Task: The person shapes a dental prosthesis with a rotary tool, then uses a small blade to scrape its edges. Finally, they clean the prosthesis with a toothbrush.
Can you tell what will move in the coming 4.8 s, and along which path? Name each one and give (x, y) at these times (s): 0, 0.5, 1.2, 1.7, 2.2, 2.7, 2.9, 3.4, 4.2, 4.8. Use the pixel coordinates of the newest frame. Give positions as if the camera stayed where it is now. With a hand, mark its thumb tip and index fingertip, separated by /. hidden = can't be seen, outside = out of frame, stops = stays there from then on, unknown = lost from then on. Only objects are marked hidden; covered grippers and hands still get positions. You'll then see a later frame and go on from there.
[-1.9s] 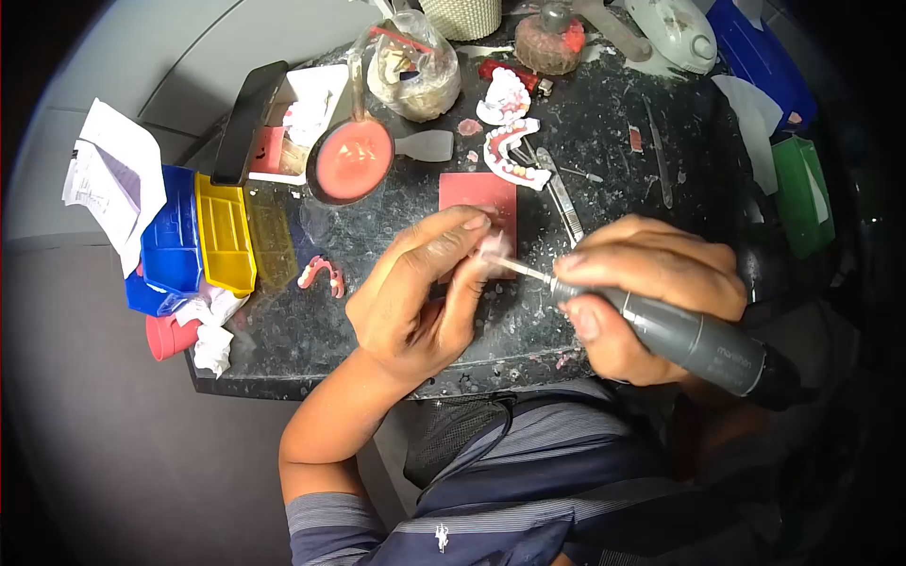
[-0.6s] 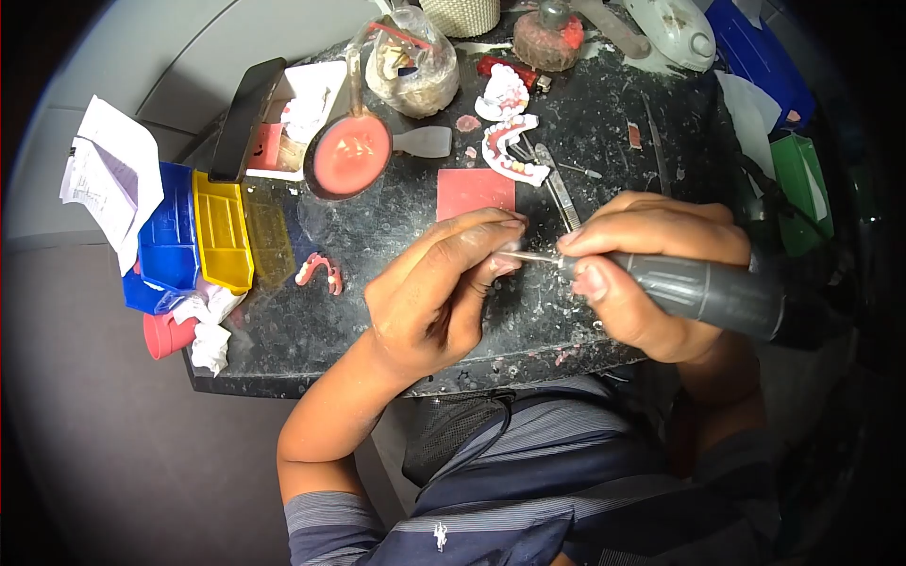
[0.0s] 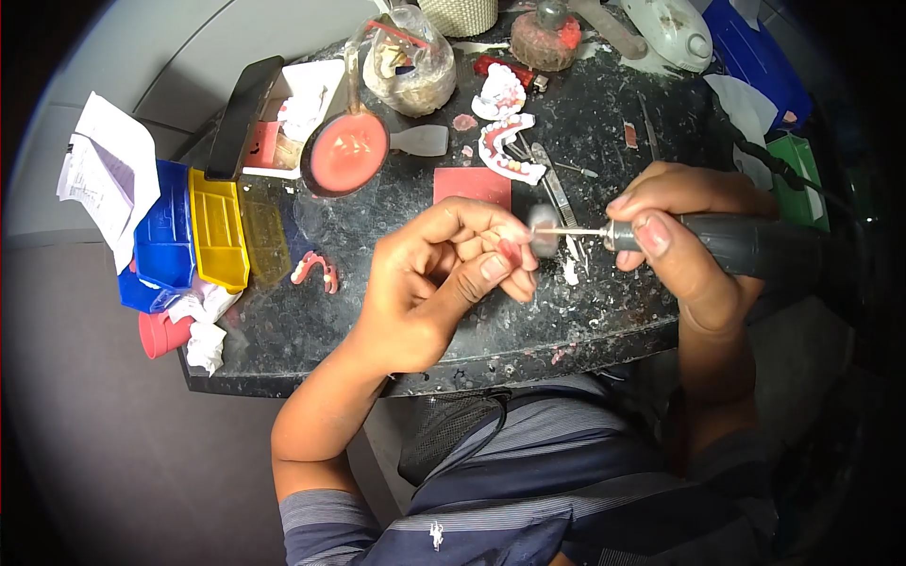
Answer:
dark gray rotary handpiece: (722, 243) (697, 265) (689, 273) (708, 250) (690, 281) (710, 248) (716, 245) (709, 264) (685, 297) (686, 295)
left hand: (505, 259)/(516, 233) (517, 277)/(537, 251) (516, 270)/(534, 249) (520, 268)/(539, 250) (521, 277)/(538, 255) (517, 268)/(517, 244) (510, 260)/(507, 244) (509, 259)/(500, 247) (506, 268)/(495, 251) (508, 267)/(498, 247)
right hand: (655, 228)/(632, 208) (592, 247)/(591, 241) (598, 248)/(587, 237) (634, 246)/(624, 226) (596, 262)/(590, 249) (639, 240)/(624, 224) (643, 228)/(627, 213) (634, 248)/(619, 217) (605, 271)/(597, 225) (607, 275)/(593, 237)

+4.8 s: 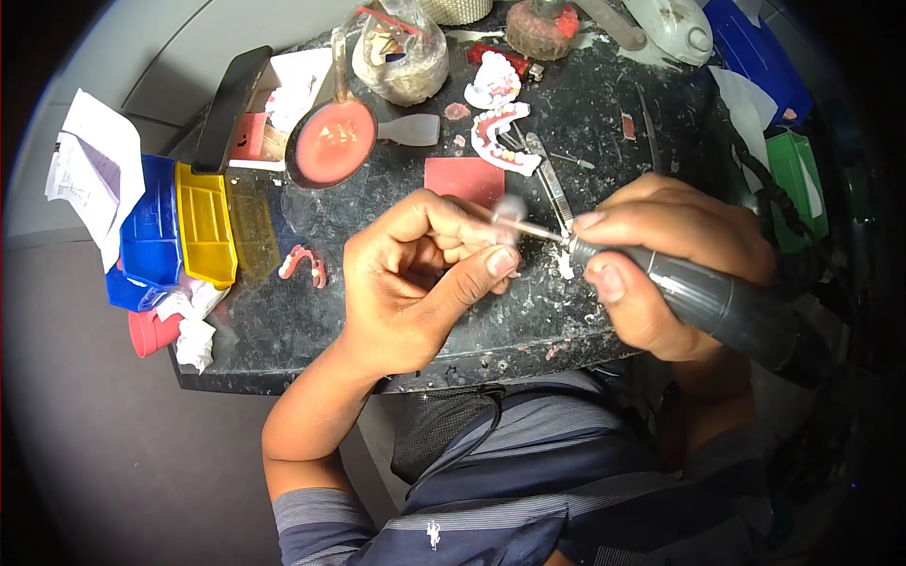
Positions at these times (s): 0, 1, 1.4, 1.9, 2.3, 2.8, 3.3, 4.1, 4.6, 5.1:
dark gray rotary handpiece: (691, 294) (695, 270) (696, 269) (705, 99) (697, 124) hidden hidden hidden (702, 148) (702, 148)
small pink dental prosthesis: (504, 236) (499, 240) (507, 244) (486, 224) (445, 200) (446, 205) (445, 230) (461, 243) (454, 257) (464, 264)
thin metal blade tool: (650, 133) (650, 133) (650, 133) (650, 133) (650, 133) (650, 133) (670, 147) (698, 168) (523, 270) (515, 263)
left hand: (502, 262)/(492, 241) (453, 258)/(482, 226) (467, 242)/(491, 232) (482, 232)/(466, 239) (457, 217)/(438, 186) (450, 218)/(461, 197) (453, 229)/(470, 221) (529, 272)/(478, 261) (499, 252)/(449, 268) (495, 249)/(460, 273)
right hand: (607, 272)/(593, 231) (618, 282)/(600, 238) (617, 288)/(597, 249) (673, 109)/(704, 145) (674, 140)/(712, 154) (662, 119)/(663, 111) (666, 120)/(668, 112) (675, 146)/(663, 136) (557, 217)/(534, 214) (567, 197)/(547, 206)

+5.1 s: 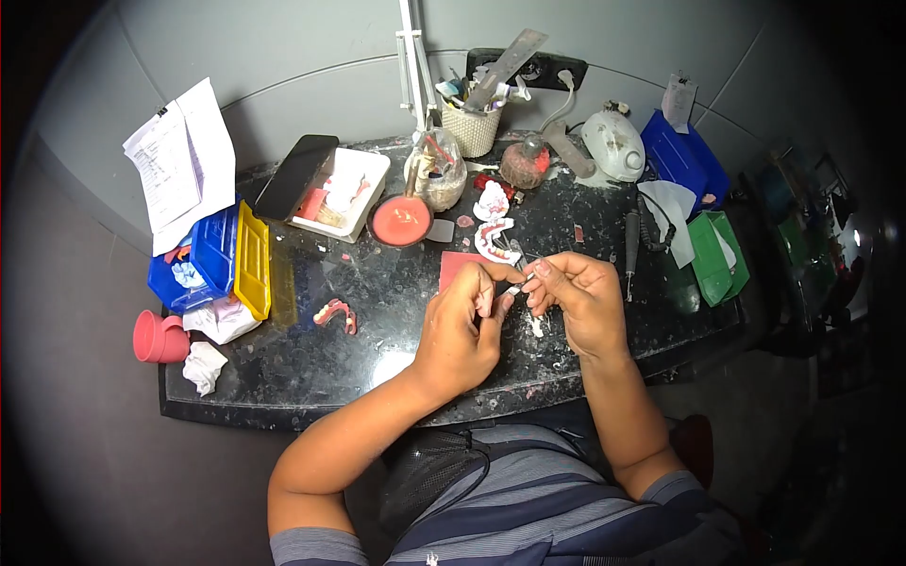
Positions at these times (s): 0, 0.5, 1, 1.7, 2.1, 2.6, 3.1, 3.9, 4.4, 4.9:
small pink dental prosthesis: (483, 303) (468, 291) (468, 289) (469, 288) (471, 290) (472, 292) (464, 289) (472, 307) (464, 313) (456, 320)
thin metal blade tool: (520, 287) (512, 278) (517, 283) (506, 286) (507, 283) (515, 281) (505, 273) (507, 269) (503, 293) (499, 314)
white woven basket of tools: (470, 127) (470, 127) (470, 127) (470, 127) (470, 127) (470, 127) (470, 127) (468, 129) (481, 158) (501, 144)
left hand: (500, 297)/(483, 304) (499, 296)/(471, 296) (501, 297)/(473, 296) (490, 298)/(469, 299) (481, 311)/(474, 315) (465, 286)/(462, 289) (458, 282)/(455, 283) (481, 294)/(468, 309) unknown
right hand: (541, 265)/(529, 273) (539, 270)/(528, 268) (536, 269)/(534, 273) (527, 265)/(523, 269) (532, 254)/(521, 262) (563, 216)/(567, 219) (479, 104)/(483, 95) (495, 129)/(492, 115) (518, 145)/(513, 137) (541, 135)/(538, 125)

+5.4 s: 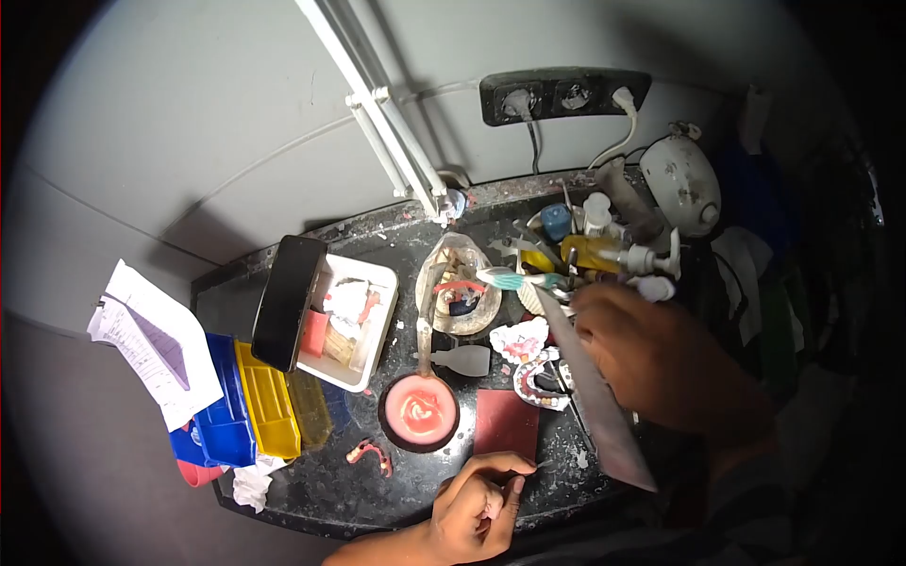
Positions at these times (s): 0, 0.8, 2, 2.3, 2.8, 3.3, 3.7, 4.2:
small pink dental prosthesis: (493, 505) hidden hidden hidden (475, 508) (561, 565) hidden hidden
thin metal blade tool: (538, 466) hidden hidden hidden (519, 501) (598, 555) hidden hidden
small clear plastic packet: hidden (712, 188) (629, 233) (633, 236) (775, 317) (632, 563) (632, 544) hidden
left hand: (514, 484)/(486, 506) (509, 482)/(486, 499) (512, 492)/(478, 504) (514, 490)/(485, 499) (532, 509)/(484, 506) (602, 553)/outside (619, 544)/(591, 556) (641, 525)/(624, 539)
right hand: (598, 346)/(596, 332) (710, 196)/(716, 172) (649, 234)/(630, 218) (644, 236)/(635, 225) (784, 332)/(787, 321) (658, 559)/(648, 549) (644, 542)/(643, 534) (687, 510)/(686, 499)

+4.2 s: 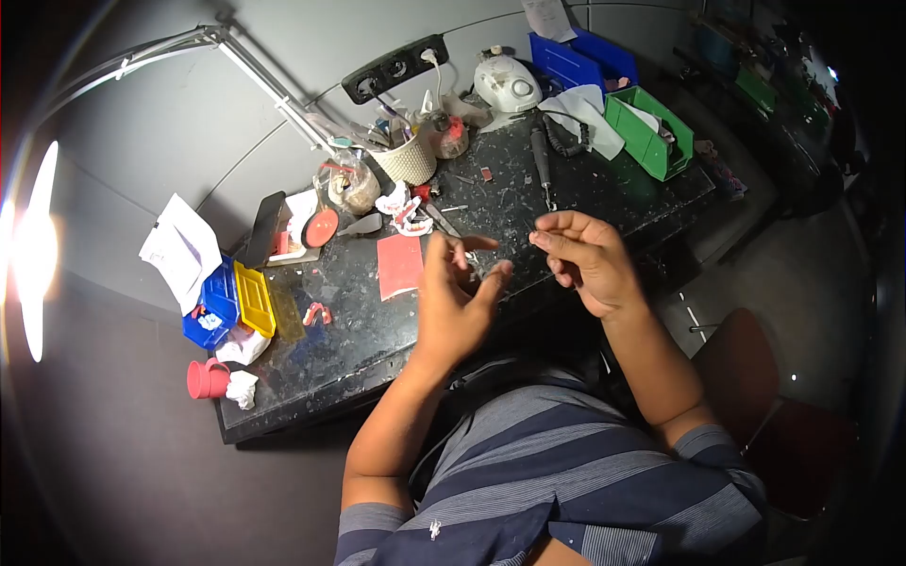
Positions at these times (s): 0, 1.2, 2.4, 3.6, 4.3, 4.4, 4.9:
left hand: (501, 267)/(465, 260) (458, 280)/(443, 284) (479, 311)/(460, 306) (413, 266)/(385, 280) stops
right hand: (541, 237)/(537, 232) (524, 262)/(515, 257) (506, 283)/(503, 284) (523, 262)/(512, 190) (545, 204)/(504, 206) (545, 201)/(507, 202) (647, 450)/(532, 336)

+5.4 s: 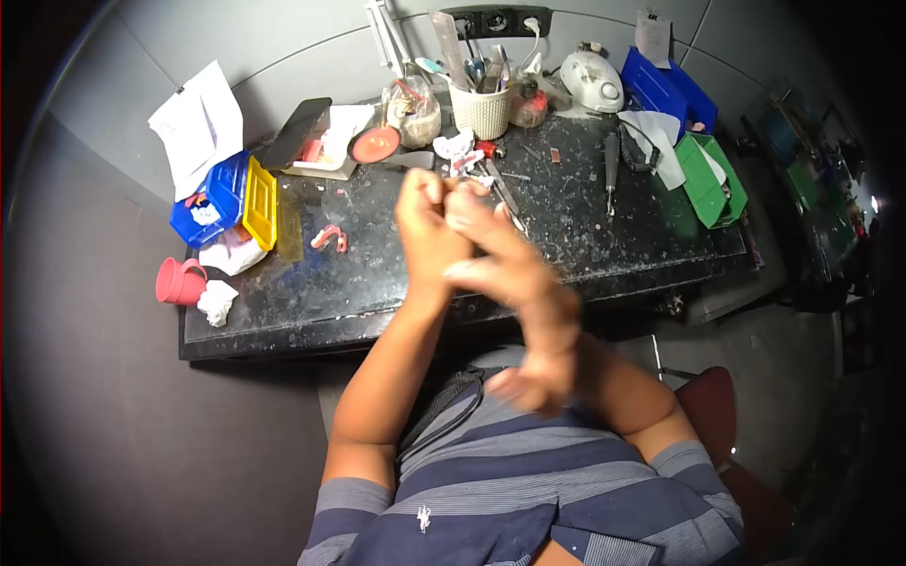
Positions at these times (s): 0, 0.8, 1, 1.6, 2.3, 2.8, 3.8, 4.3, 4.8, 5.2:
thin metal blade tool: (460, 196) (444, 197) (449, 183) (450, 184) (452, 183) (452, 185) (453, 184) (450, 186) (452, 184) (444, 182)
left hand: (466, 186)/(441, 197) (445, 203)/(431, 226) (450, 202)/(433, 223) (450, 205)/(433, 226) (450, 204)/(434, 225) (450, 205)/(436, 226) (450, 206)/(435, 227) (450, 205)/(436, 225) (450, 204)/(435, 224) (452, 203)/(424, 221)
right hand: (494, 374)/(460, 263) (743, 364)/(619, 183) (779, 482)/(821, 285) (739, 477)/(774, 359) (739, 458)/(760, 329) (762, 393)/(696, 229) unknown

